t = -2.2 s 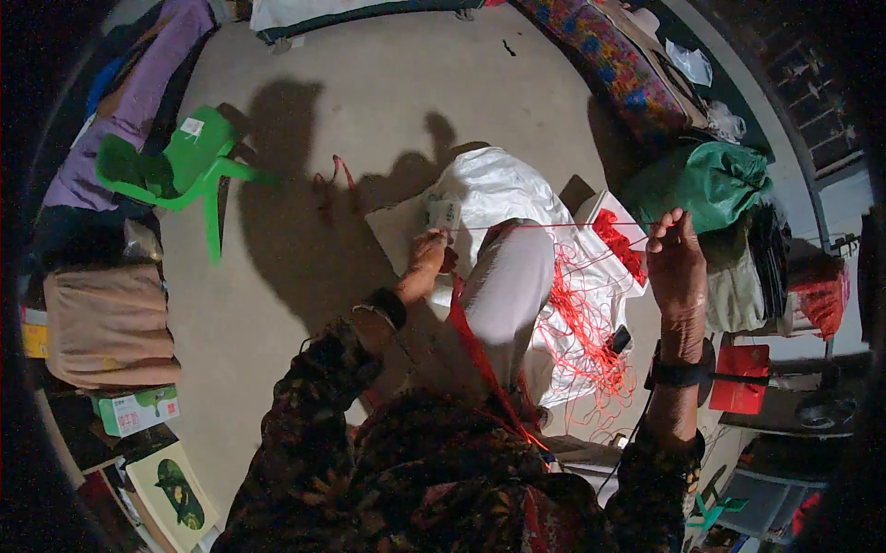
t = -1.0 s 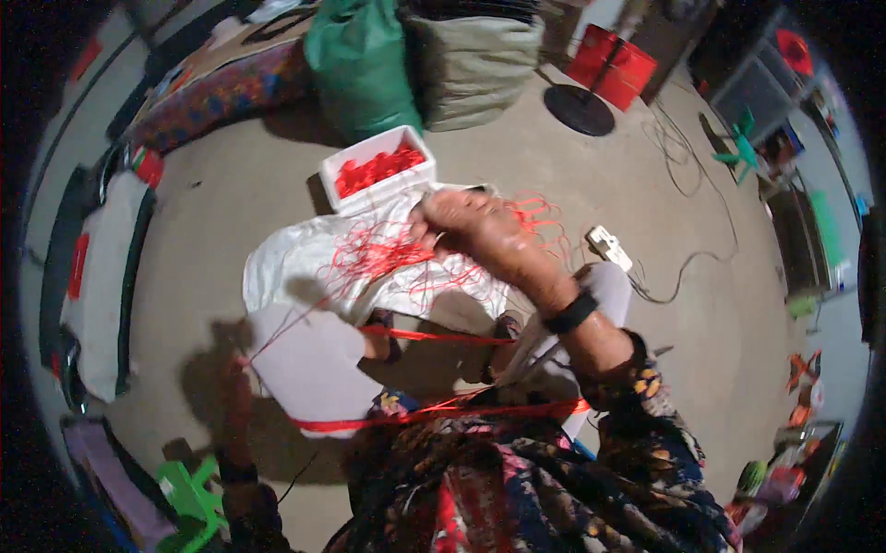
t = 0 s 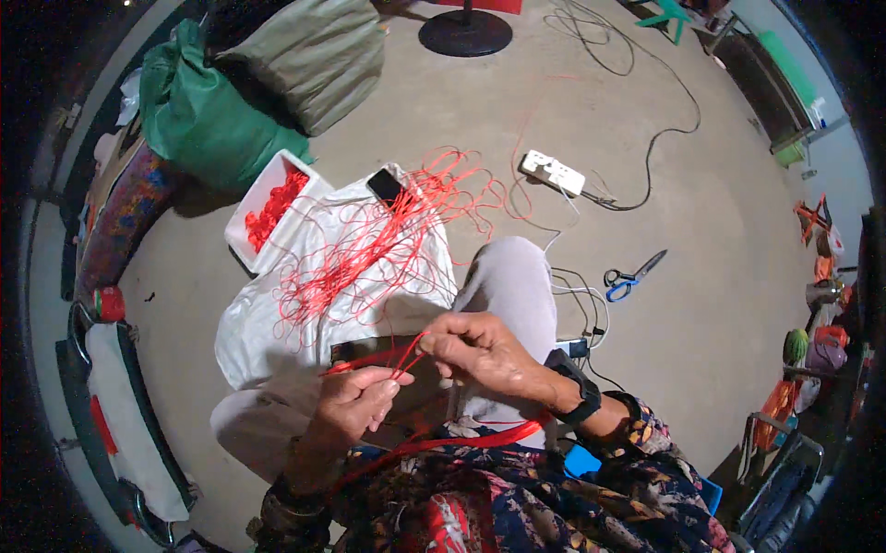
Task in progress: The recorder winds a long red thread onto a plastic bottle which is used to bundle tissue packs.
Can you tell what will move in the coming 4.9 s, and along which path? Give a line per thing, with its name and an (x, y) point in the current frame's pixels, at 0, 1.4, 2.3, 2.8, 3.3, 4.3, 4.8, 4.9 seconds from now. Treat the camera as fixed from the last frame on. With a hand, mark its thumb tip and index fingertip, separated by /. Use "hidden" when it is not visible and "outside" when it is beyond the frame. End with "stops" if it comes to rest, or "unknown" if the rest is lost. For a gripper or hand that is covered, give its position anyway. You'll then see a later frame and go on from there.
long red thread: (410, 354) (389, 317) (272, 386) (212, 354) (268, 188) (237, 265) (338, 269) (343, 277)
left hand: (395, 387)/(408, 382) (366, 329)/(375, 342) (278, 396)/(290, 394) (215, 442)/(218, 435) (194, 261)/(209, 263) (171, 249)/(184, 242) (195, 294)/(206, 292) (217, 295)/(224, 300)
right hand: (431, 342)/(430, 360) (613, 265)/(611, 269) (246, 364)/(241, 362) (231, 224)/(233, 233) (379, 121)/(382, 121) (277, 259)/(284, 261) (601, 257)/(601, 263) (602, 262)/(600, 277)

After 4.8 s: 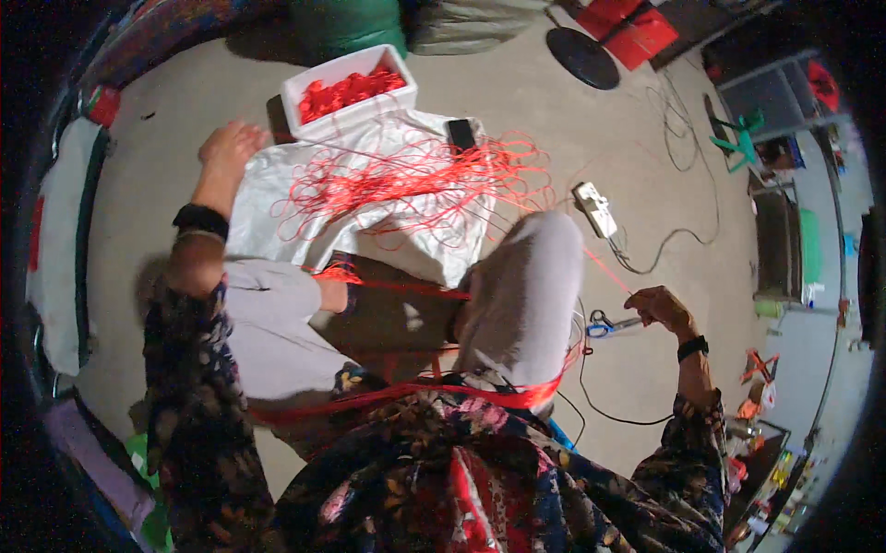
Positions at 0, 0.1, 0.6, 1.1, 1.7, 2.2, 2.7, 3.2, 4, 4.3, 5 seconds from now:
long red thread: (443, 180) (453, 190) (642, 198) (338, 154) (356, 103) (407, 177) (658, 240) (295, 130) (319, 134) (369, 173) (650, 243)
left hand: (241, 118)/(252, 124) (266, 133)/(267, 144) (590, 354)/(588, 318) (133, 288)/(134, 296) (356, 57)/(372, 69) (224, 134)/(225, 140) (584, 159)/(599, 201) (104, 318)/(110, 317) (279, 77)/(297, 80) (166, 156)/(168, 163) (573, 134)/(569, 172)

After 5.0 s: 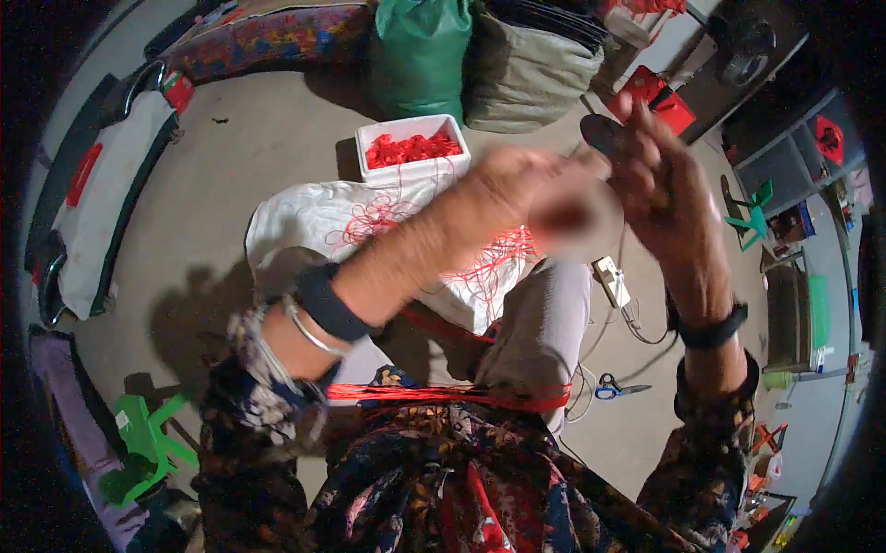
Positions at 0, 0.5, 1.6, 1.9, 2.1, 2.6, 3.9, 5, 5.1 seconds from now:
long red thread: (619, 235) (394, 174) (411, 209) (434, 230) (449, 231) (599, 143) (372, 195) (644, 241) (680, 250)
left hand: (568, 167)/(571, 199) (187, 246)/(194, 253) (248, 156)/(252, 157) (249, 172)/(250, 168) (307, 140)/(303, 135) (484, 255)/(511, 298) (349, 138)/(366, 141) (581, 203)/(578, 206) (698, 283)/(682, 278)
right hand: (639, 116)/(610, 114) (680, 118)/(675, 111) (567, 220)/(563, 227) (638, 312)/(634, 316) (696, 308)/(682, 316) (719, 25)/(697, 17) (386, 206)/(382, 213) (727, 220)/(690, 224) (730, 149)/(690, 145)

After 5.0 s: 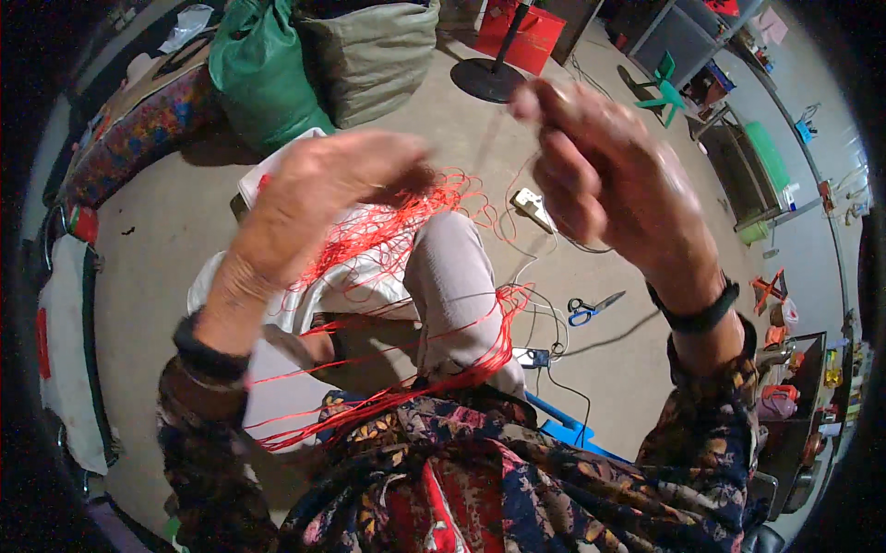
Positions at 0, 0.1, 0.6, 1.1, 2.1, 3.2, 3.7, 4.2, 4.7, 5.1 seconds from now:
long red thread: (478, 173) (510, 165) (442, 173) (292, 198) (255, 193) (439, 91) (243, 187) (265, 208) (321, 225) (368, 220)
left hand: (383, 168)/(402, 169) (545, 201)/(546, 197) (312, 365)/(341, 381) (147, 388)/(151, 388) (206, 150)/(220, 139) (298, 290)/(336, 296) (147, 373)/(148, 368) (250, 182)/(259, 185) (173, 261)/(176, 260) (217, 204)/(220, 204)
right hand: (576, 92)/(528, 122) outside/(471, 27) outside (564, 31)/(562, 23) (296, 194)/(291, 204) outside (493, 6)/(483, 11) (279, 207)/(280, 204) (543, 189)/(538, 199) (629, 177)/(623, 185)

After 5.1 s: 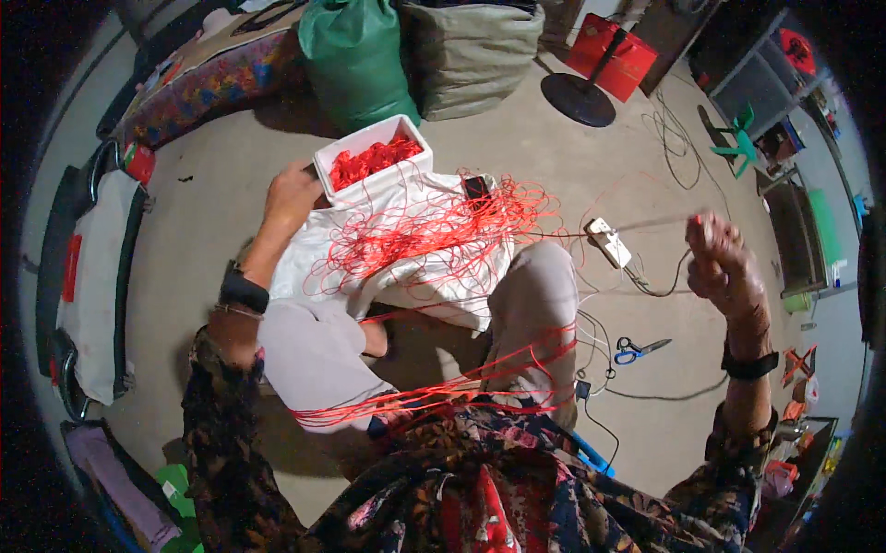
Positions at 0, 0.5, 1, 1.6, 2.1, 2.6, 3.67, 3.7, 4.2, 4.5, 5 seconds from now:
long red thread: (478, 228) (592, 163) (392, 141) (383, 223) (373, 189) (482, 227) (385, 202) (379, 205) (358, 235) (329, 233) (347, 268)
left hand: (321, 178)/(321, 177) (463, 290)/(482, 304) (171, 286)/(176, 287) (288, 221)/(295, 215) (244, 179)/(249, 179) (319, 222)/(310, 205) (184, 319)/(190, 317) (186, 326)/(192, 323) (252, 259)/(260, 250) (293, 202)/(302, 207) (208, 316)/(206, 305)
right hand: (695, 239)/(689, 244) (714, 22)/(682, 6) (668, 66)/(667, 67) (448, 188)/(443, 188) (511, 181)/(500, 188) (660, 246)/(654, 256) (641, 78)/(629, 77) (623, 84)/(612, 84) (415, 201)/(414, 214) (336, 242)/(337, 254) (360, 256)/(358, 264)

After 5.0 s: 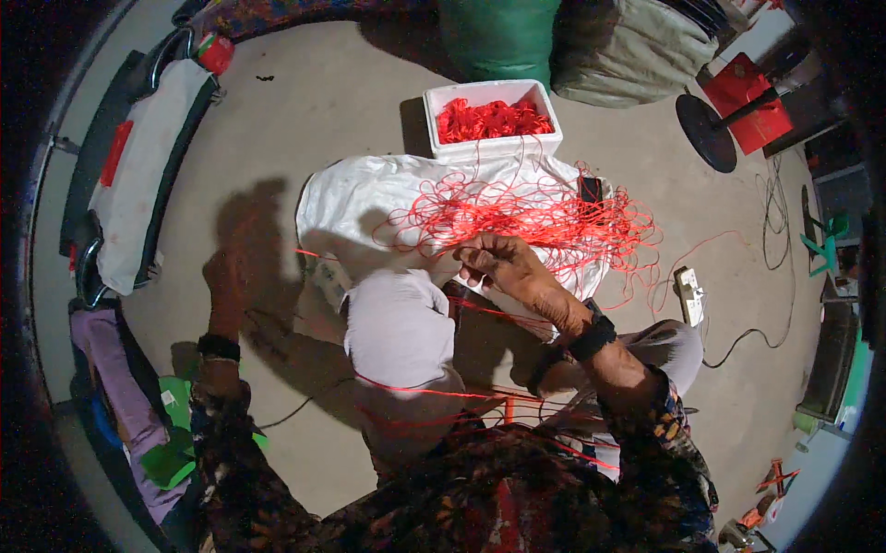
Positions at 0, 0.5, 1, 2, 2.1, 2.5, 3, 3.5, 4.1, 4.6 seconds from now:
long red thread: (436, 252) (428, 222) (476, 227) (685, 302) (727, 337) (725, 350) (717, 338) (699, 347) (687, 340) (676, 323)
left hand: (249, 257)/(248, 243) (407, 175)/(413, 179) (307, 142)/(326, 128) (610, 231)/(610, 218) (693, 344)/(687, 325) (696, 385)/(694, 330) (708, 410)/(714, 379) (678, 383)/(672, 389) (672, 375)/(671, 379) (657, 360)/(654, 364)
right hand: (466, 256)/(457, 263) (446, 247)/(445, 244) (563, 254)/(554, 263) (769, 357)/(752, 363) (769, 345)/(746, 353) (798, 324)/(776, 319) (785, 313)/(765, 317) (769, 303)/(746, 308) (752, 300)/(726, 299) (737, 294)/(711, 296)

